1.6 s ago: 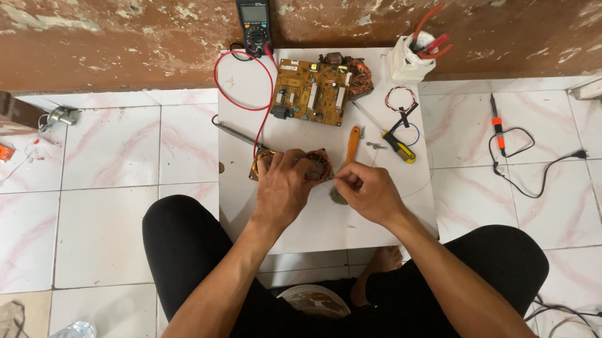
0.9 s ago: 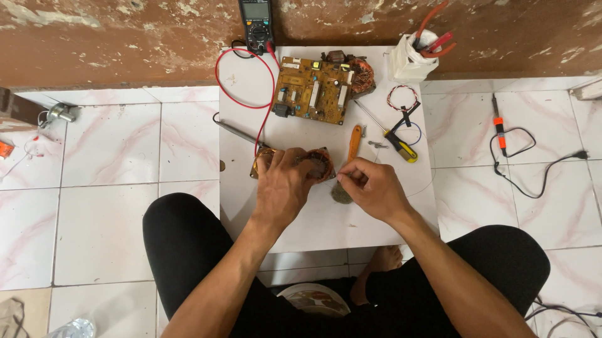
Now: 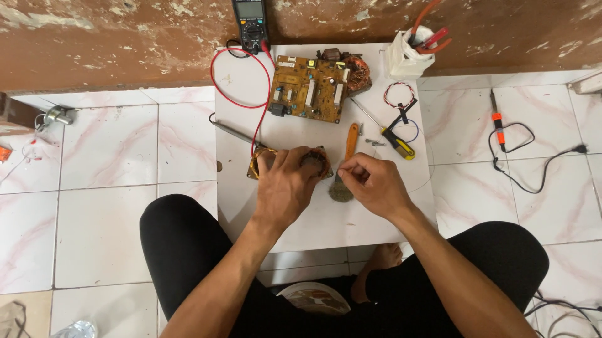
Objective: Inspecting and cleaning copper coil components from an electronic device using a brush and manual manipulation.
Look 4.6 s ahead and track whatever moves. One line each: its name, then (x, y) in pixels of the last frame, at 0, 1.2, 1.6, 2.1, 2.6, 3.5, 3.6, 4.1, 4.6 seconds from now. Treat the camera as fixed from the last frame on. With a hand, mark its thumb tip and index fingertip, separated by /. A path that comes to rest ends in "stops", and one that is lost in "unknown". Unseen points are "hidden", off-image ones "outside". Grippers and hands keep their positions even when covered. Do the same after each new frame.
copper-wound motor stator with grey core: (315, 163) (316, 166) (317, 165) (323, 156) (308, 185) (293, 169) (299, 169) (311, 172) (303, 160)
left hand: (319, 178)/(315, 170) (307, 171)/(311, 151) (322, 197)/(307, 142) (329, 173)/(318, 135) (319, 192)/(295, 162) (324, 199)/(283, 146) (329, 197)/(288, 145) (330, 196)/(298, 146) (326, 183)/(296, 148)
right hand: (342, 173)/(342, 173) (350, 175)/(349, 173) (351, 174)/(351, 173) (369, 154)/(365, 153) (329, 197)/(323, 171) (508, 118)/(485, 122) (509, 121)/(483, 123) (348, 208)/(344, 199) (348, 188)/(346, 196)

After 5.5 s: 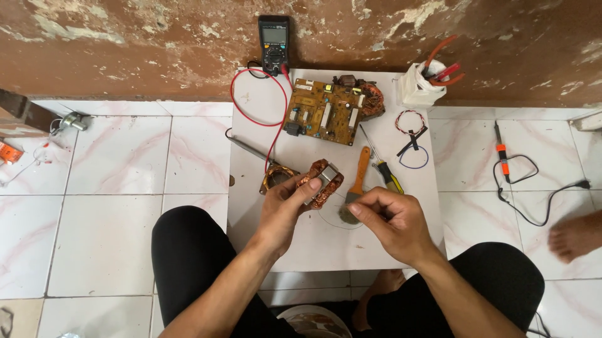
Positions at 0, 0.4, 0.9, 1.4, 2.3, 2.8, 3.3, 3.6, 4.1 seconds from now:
copper-wound motor stator with grey core: (322, 183) (324, 182) (334, 195) (334, 196) (335, 196) (333, 198) (331, 192) stops
left hand: (323, 179)/(319, 177) (322, 179)/(322, 180) (336, 193)/(328, 191) (338, 194)/(329, 192) (337, 189)/(329, 192) (341, 198)/(326, 192) (332, 187)/(320, 190) (329, 182)/(324, 191) (332, 186)/(327, 197)
right hand: (352, 206)/(352, 214) (382, 184)/(375, 192) (361, 198)/(356, 198) (359, 199)/(355, 202) (355, 197)/(356, 195) (350, 201)/(350, 199) (343, 206)/(344, 196) (327, 213)/(336, 190) (328, 209)/(327, 207)

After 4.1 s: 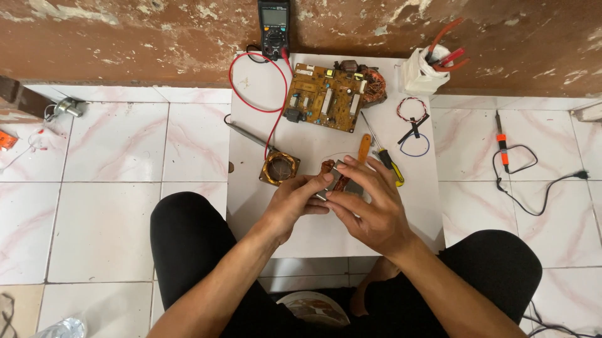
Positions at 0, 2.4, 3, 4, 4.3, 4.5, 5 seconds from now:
copper-wound motor stator with grey core: (332, 179) (218, 118) (327, 170) (332, 182) stops
left hand: (331, 174)/(325, 186) (198, 122)/(233, 117) (322, 168)/(317, 163) (329, 174)/(323, 178) stops
right hand: (326, 198)/(326, 195) (332, 305)/(327, 313) (364, 187)/(359, 182) (354, 183)/(351, 181) (346, 188)/(349, 185) (349, 185)/(349, 181) (348, 185)/(344, 183)

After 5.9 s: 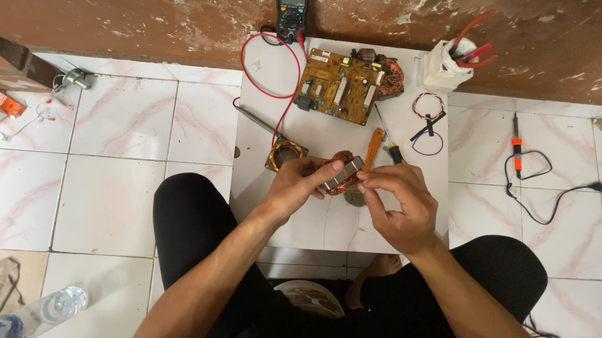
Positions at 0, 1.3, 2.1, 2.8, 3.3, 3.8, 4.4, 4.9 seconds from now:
copper-wound motor stator with grey core: (342, 173) (302, 136) (266, 117) (322, 146) (326, 151) (292, 132) (297, 137) (306, 147)
left hand: (343, 164)/(332, 171) (287, 127)/(300, 137) (245, 116)/(276, 119) (321, 152)/(312, 133) (326, 154)/(327, 146) (279, 132)/(302, 131) (285, 135)/(306, 138) (296, 144)/(306, 126)
right hand: (362, 178)/(362, 184) (328, 212)/(327, 213) (348, 317)/(356, 318) (357, 187)/(359, 164) (330, 209)/(329, 203) (312, 250)/(312, 251) (324, 252)/(324, 254) (447, 231)/(464, 237)

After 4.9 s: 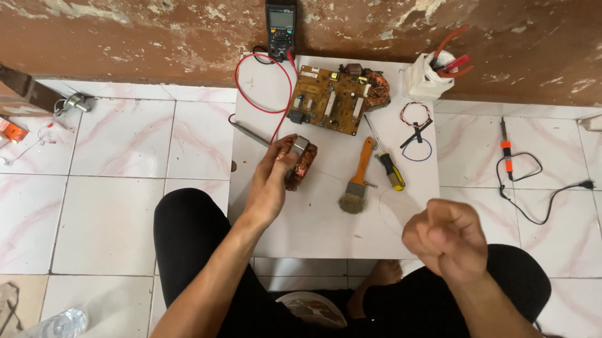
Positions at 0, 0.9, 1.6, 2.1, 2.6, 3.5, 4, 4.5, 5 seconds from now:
copper-wound motor stator with grey core: (299, 160) (294, 161) (299, 162) (332, 183) (332, 185) (331, 168) (335, 172) (339, 180) (349, 204)
left hand: (288, 157)/(298, 140) (265, 141)/(311, 145) (293, 150)/(310, 158) (344, 172)/(332, 185) (343, 170)/(328, 179) (342, 190)/(328, 150) (340, 194)/(331, 152) (348, 207)/(338, 161) (349, 228)/(356, 184)
right hand: (433, 233)/(450, 239) (373, 195)/(406, 220) (353, 237)/(392, 249) (352, 207)/(350, 201) (349, 221)/(344, 227) (360, 210)/(352, 215) (367, 199)/(356, 207) (354, 208)/(353, 219) (369, 208)/(393, 220)

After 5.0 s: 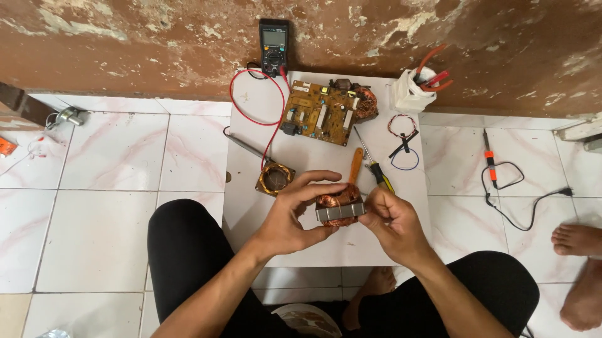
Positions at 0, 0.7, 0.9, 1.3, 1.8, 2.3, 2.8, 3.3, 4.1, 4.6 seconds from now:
copper-wound motor stator with grey core: (340, 207) (339, 194) (330, 194) (327, 169) (329, 161) (334, 163) (333, 165) (330, 160) stops
left hand: (340, 228)/(345, 187) (340, 224)/(333, 176) (334, 222)/(329, 175) (318, 187)/(321, 152) (317, 177)/(324, 148) (336, 173)/(340, 157) (329, 166)/(329, 163) (323, 160)/(323, 160) (312, 154)/(316, 150) (327, 161)/(328, 156)
right hand: (358, 210)/(381, 221) (358, 191)/(377, 206) (341, 195)/(369, 206) (330, 170)/(359, 181) (345, 158)/(360, 165) (359, 161)/(360, 164) (410, 153)/(397, 132) (585, 103)/(588, 82) (597, 87)/(562, 106) (381, 157)/(371, 153)

